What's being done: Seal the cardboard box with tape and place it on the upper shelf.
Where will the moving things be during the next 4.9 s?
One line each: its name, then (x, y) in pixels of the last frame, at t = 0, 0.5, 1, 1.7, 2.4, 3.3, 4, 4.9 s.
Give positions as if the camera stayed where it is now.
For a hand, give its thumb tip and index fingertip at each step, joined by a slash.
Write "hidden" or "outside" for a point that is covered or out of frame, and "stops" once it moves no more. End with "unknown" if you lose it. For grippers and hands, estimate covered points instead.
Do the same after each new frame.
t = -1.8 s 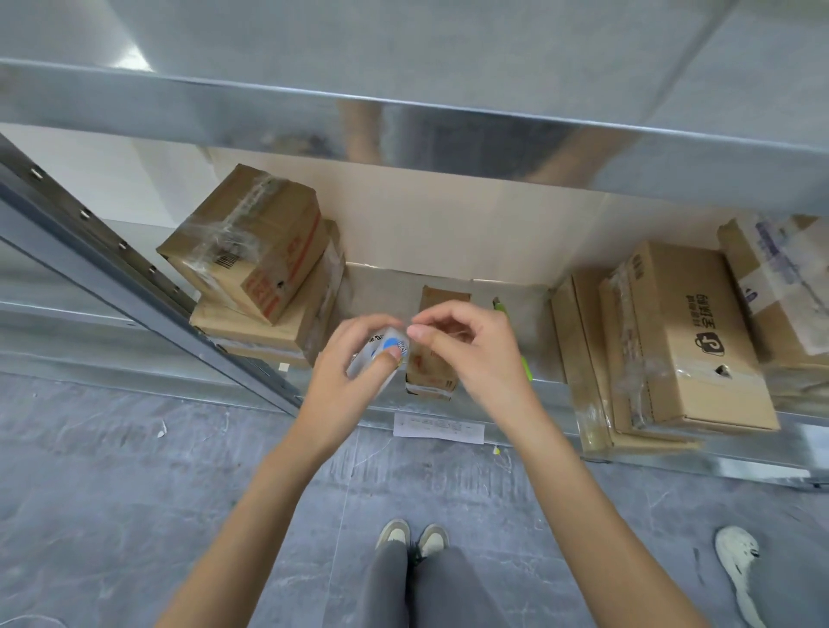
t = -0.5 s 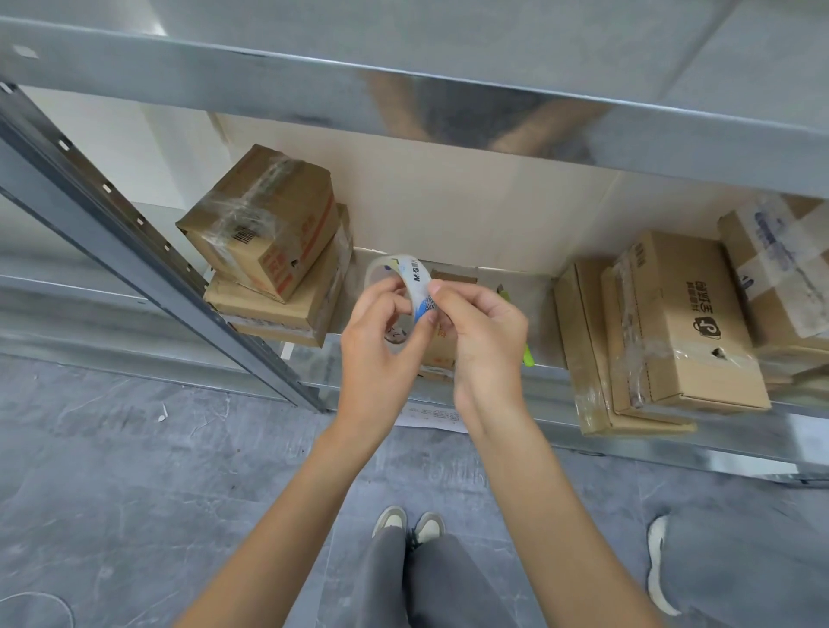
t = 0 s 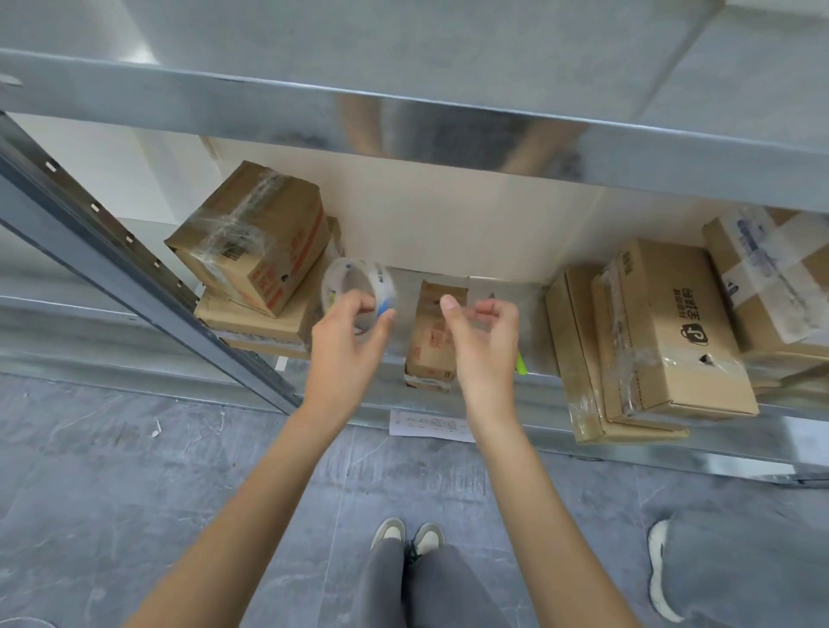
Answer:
roll of clear tape: (359, 293) (368, 306) stops
small cardboard box with red lettering: (434, 337) (457, 322) (471, 330) (475, 322) (471, 325) (442, 331) (438, 330) (454, 326)
left hand: (387, 310)/(380, 314) (377, 321)/(374, 313) (463, 330)/(458, 292) (464, 319)/(459, 289) (455, 311)/(438, 268) (417, 310)/(400, 289) (418, 309)/(405, 291) (436, 301)/(414, 287)
right hand: (441, 298)/(470, 303) (440, 359)/(492, 317) (494, 376)/(514, 335) (474, 354)/(491, 319) (491, 266)/(509, 245) (453, 334)/(482, 309) (438, 312)/(468, 278) (445, 372)/(469, 330)

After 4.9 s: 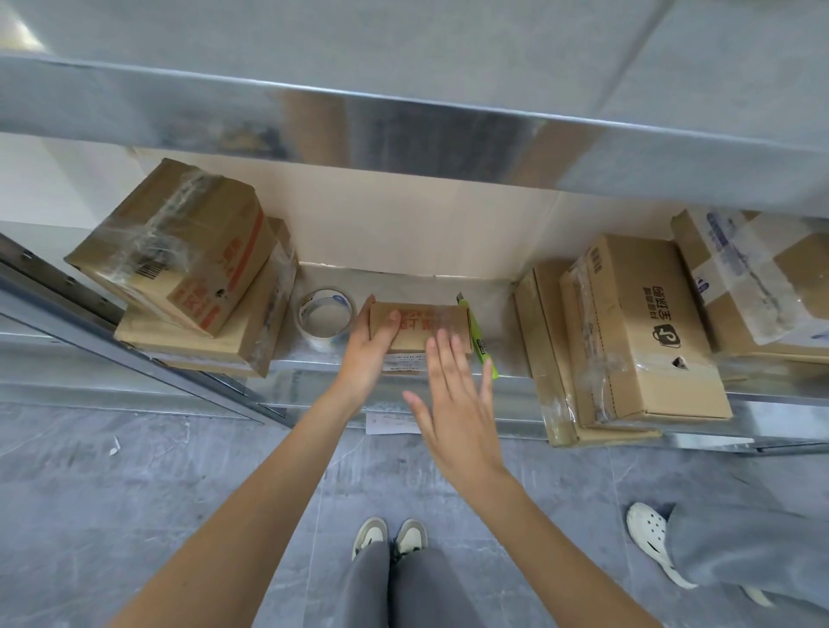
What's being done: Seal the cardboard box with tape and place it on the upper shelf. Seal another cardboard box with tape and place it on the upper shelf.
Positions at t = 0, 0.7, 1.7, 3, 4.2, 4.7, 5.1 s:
small cardboard box with red lettering: (417, 337) (421, 341) (412, 338) (421, 396) outside outside outside
left hand: (397, 309)/(374, 293) (395, 319)/(379, 297) (393, 323)/(386, 309) (288, 286)/(356, 347) outside (67, 264)/(110, 252) (119, 230)/(107, 224)
right hand: (409, 387)/(433, 339) (423, 332)/(465, 297) (425, 314)/(447, 286) (593, 331)/(518, 330) outside (180, 267)/(191, 224) (190, 249)/(224, 261)

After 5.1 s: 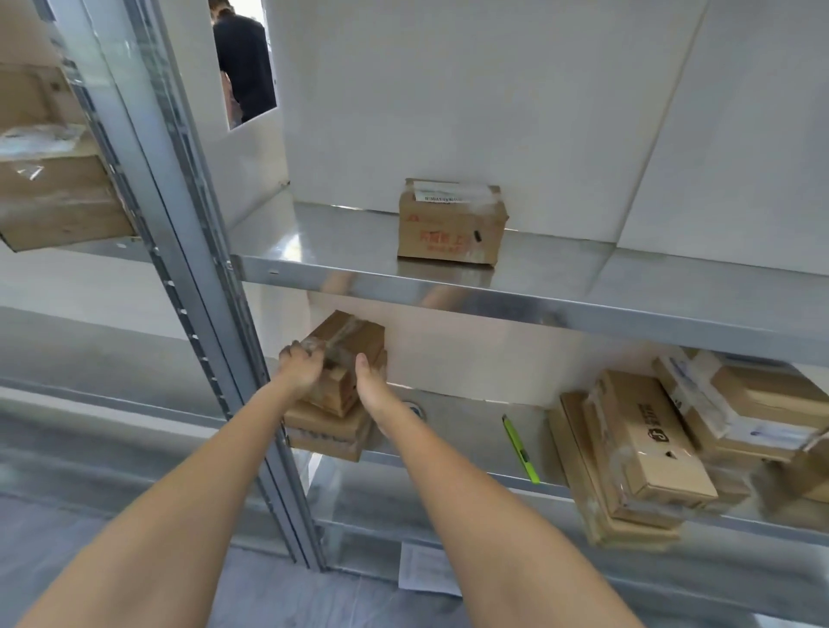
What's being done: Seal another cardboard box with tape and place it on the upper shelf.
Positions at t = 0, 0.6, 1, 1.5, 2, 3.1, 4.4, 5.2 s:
roll of clear tape: (414, 414) (414, 414) (414, 414) (407, 415) (432, 401) (481, 427) (477, 382) (444, 400)
cardboard box with red curved stripe: (339, 360) (468, 365) (493, 426) (482, 415) stops
left hand: (318, 343)/(303, 341) (439, 355)/(454, 372) (479, 414)/(487, 439) (420, 440)/(414, 414) (432, 404)/(434, 408) (479, 426)/(493, 428) (473, 375)/(458, 393) (455, 392)/(432, 401)
right hand: (358, 354)/(362, 367) (449, 390)/(463, 353) (472, 461)/(487, 417) (457, 458)/(469, 407) (478, 420)/(503, 389) (501, 423)/(494, 425) (533, 396)/(531, 401) (529, 421)/(529, 426)

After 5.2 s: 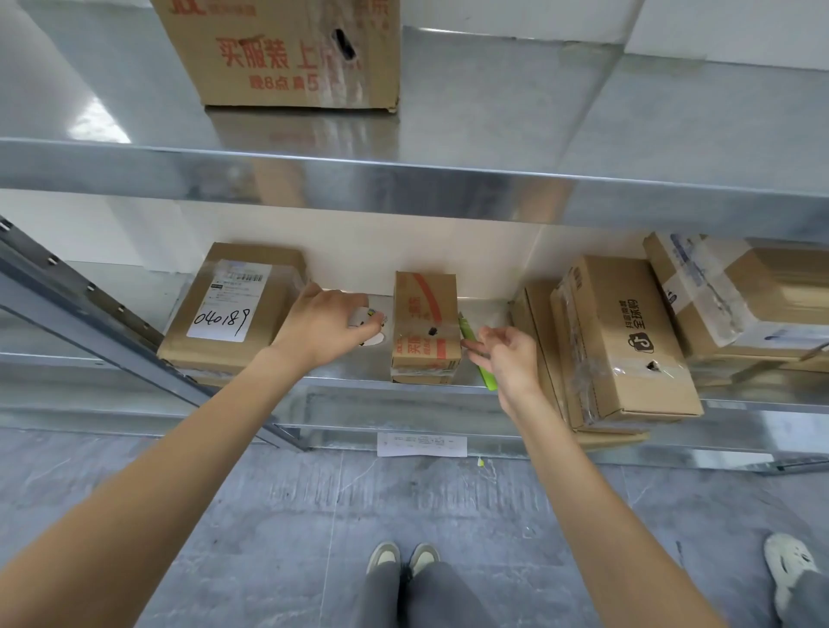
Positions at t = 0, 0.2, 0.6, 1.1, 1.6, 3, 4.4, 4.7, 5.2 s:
roll of clear tape: (364, 325) (368, 325) (372, 333) (375, 338) (372, 339) (355, 324) (347, 328) (341, 328) (337, 326)
cardboard box with red curved stripe: (425, 326) (425, 326) (425, 326) (425, 326) (425, 326) (396, 313) (388, 331) stops
left hand: (380, 311)/(355, 322) (384, 311)/(356, 324) (383, 318)/(386, 300) (383, 323)/(406, 311) (386, 326)/(405, 313) (361, 334)/(348, 323) (325, 334)/(339, 325) (317, 333)/(322, 316) (329, 326)/(329, 328)
right hand: (484, 329)/(483, 336) (485, 329)/(484, 336) (467, 347)/(464, 348) (458, 354)/(454, 352) (386, 359)/(455, 322) (382, 354)/(424, 325) (366, 369)/(410, 321) stops

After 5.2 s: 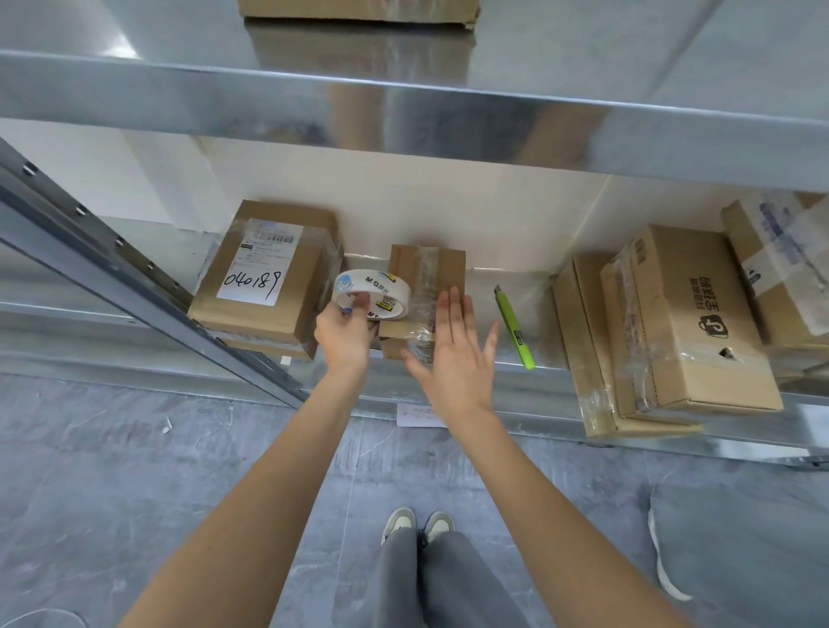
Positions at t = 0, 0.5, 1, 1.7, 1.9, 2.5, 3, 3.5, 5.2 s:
roll of clear tape: (370, 294) (352, 298) (411, 299) (403, 314) (405, 314) (414, 282) (454, 286) (384, 277) (495, 288)
cardboard box with red curved stripe: (425, 300) (426, 301) (480, 302) (480, 300) (481, 298) (442, 296) (460, 297) (454, 295) (487, 295)
left hand: (363, 293)/(362, 296) (334, 299)/(333, 295) (413, 300)/(420, 305) (406, 317)/(406, 321) (421, 323)/(413, 319) (413, 285)/(412, 299) (426, 281)/(426, 296) (355, 273)/(364, 272) (458, 286)/(460, 289)
right hand: (406, 343)/(450, 292) (410, 344)/(453, 295) (441, 343)/(512, 297) (438, 335)/(460, 303) (434, 329)/(460, 296) (442, 316)/(471, 294) (452, 321)/(482, 288) (453, 317)/(482, 284) (498, 324)/(502, 312)

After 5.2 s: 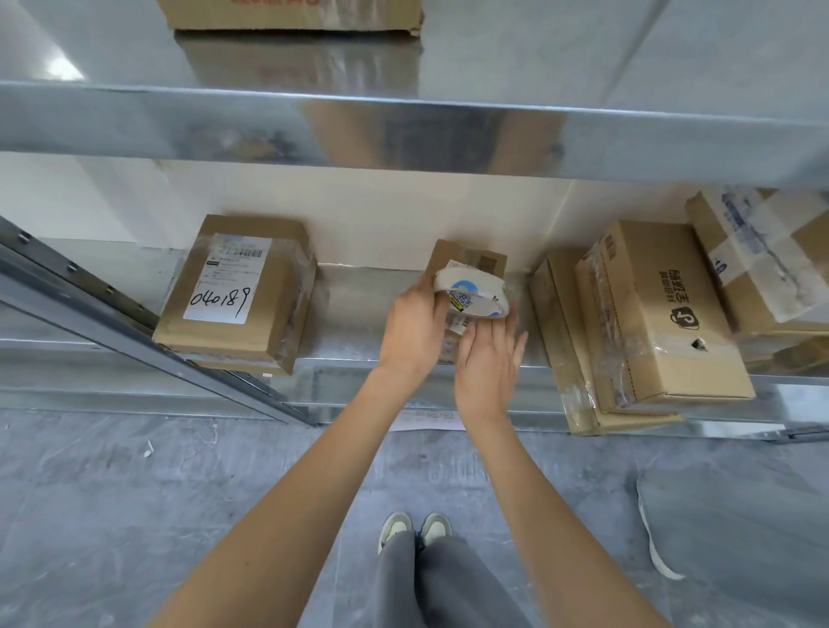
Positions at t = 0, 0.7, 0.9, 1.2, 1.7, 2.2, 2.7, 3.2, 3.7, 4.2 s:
roll of clear tape: (470, 291) (384, 290) (382, 299) (381, 302) (390, 295) (408, 288) (420, 294) (398, 298) (376, 298) (373, 299)
cardboard box with red curved stripe: (464, 298) (455, 300) (456, 300) (454, 295) (461, 292) (416, 302) stops
left hand: (433, 292)/(435, 295) (342, 288)/(368, 251) (345, 307)/(367, 274) (355, 305)/(366, 280) (406, 303)/(418, 316) (373, 288)/(373, 286) (434, 301)/(396, 223) (442, 302)/(426, 290) (418, 303)/(402, 303) (419, 297)/(417, 297)
right hand: (476, 327)/(480, 314) (477, 321)/(494, 291) (476, 321)/(492, 291) (393, 331)/(448, 285) (418, 324)/(451, 284) (431, 320)/(452, 289) (407, 335)/(433, 294) (404, 334)/(436, 292) (405, 333)/(440, 291) (488, 314)/(511, 301)

